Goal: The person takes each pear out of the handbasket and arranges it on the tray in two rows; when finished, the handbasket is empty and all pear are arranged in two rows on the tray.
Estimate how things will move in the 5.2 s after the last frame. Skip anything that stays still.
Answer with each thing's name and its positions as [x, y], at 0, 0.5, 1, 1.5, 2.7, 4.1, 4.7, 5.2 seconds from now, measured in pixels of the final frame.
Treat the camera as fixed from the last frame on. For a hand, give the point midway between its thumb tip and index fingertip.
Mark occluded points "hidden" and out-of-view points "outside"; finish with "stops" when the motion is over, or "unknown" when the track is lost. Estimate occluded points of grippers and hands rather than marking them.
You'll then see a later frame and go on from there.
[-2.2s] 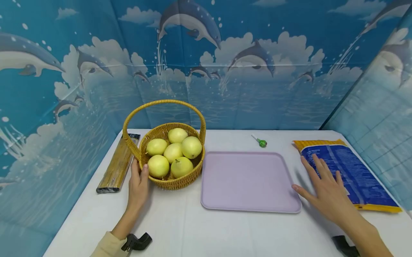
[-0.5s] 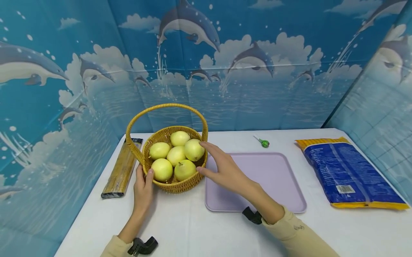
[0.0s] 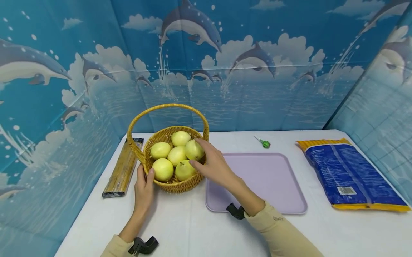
yellow-green pear: [194, 150] [192, 149] [192, 149] [191, 148] [202, 151] [218, 161] [218, 157] [219, 157]
right hand: [198, 149] [199, 147] [200, 146] [201, 146] [208, 150] [227, 155] stops

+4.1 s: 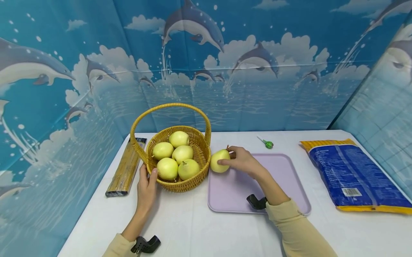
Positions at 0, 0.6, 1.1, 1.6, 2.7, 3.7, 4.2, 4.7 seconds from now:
yellow-green pear: [220, 161] [220, 157] [221, 157] [224, 157] [222, 159] [227, 160] stops
right hand: [229, 155] [228, 154] [230, 152] [230, 153] [230, 154] [217, 149] [205, 153] [192, 147]

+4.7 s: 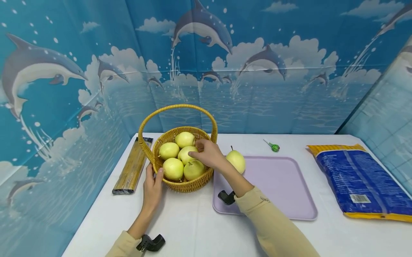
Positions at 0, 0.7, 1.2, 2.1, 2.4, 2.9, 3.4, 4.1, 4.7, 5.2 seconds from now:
yellow-green pear: [187, 155] [187, 154] [187, 152] [209, 153] [227, 156] [258, 156] [260, 164] stops
right hand: [198, 148] [192, 151] [193, 148] [214, 149] [233, 153] [262, 151] [264, 160] [261, 157] [265, 156] [269, 146]

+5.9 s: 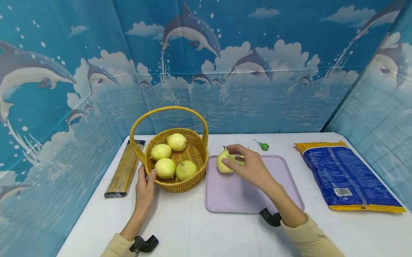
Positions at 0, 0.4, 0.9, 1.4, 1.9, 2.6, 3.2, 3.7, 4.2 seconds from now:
yellow-green pear: [186, 171] [186, 171] [186, 171] [181, 172] [178, 173] [178, 174] [179, 164] [196, 156] [230, 150]
right hand: [230, 154] [203, 161] [193, 160] [187, 168] [183, 173] [182, 173] [183, 161] [200, 151] [237, 143]

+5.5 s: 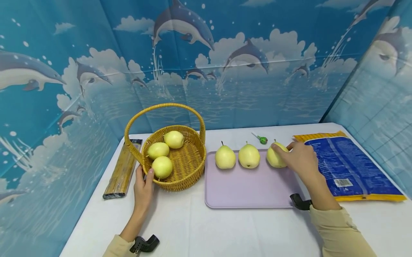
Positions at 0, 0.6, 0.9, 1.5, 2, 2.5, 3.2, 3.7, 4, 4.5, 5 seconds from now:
right hand: [287, 148] [286, 149] [286, 147] [287, 136] [263, 142] [241, 154] [197, 157] [171, 163] [168, 167] stops

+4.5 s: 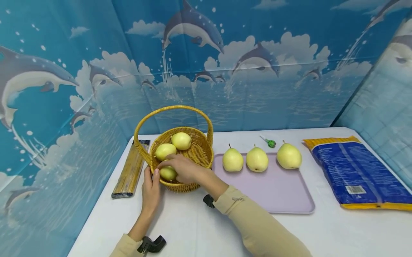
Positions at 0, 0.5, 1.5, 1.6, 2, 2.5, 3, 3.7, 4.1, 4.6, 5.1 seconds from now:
yellow-green pear: [168, 171] [169, 168] [212, 174] [217, 177] [225, 187] [220, 194] [221, 194] [229, 195] stops
right hand: [176, 172] [174, 172] [215, 179] [220, 181] [230, 187] [228, 189] [225, 192] [226, 187] [227, 185] [214, 171] [199, 154]

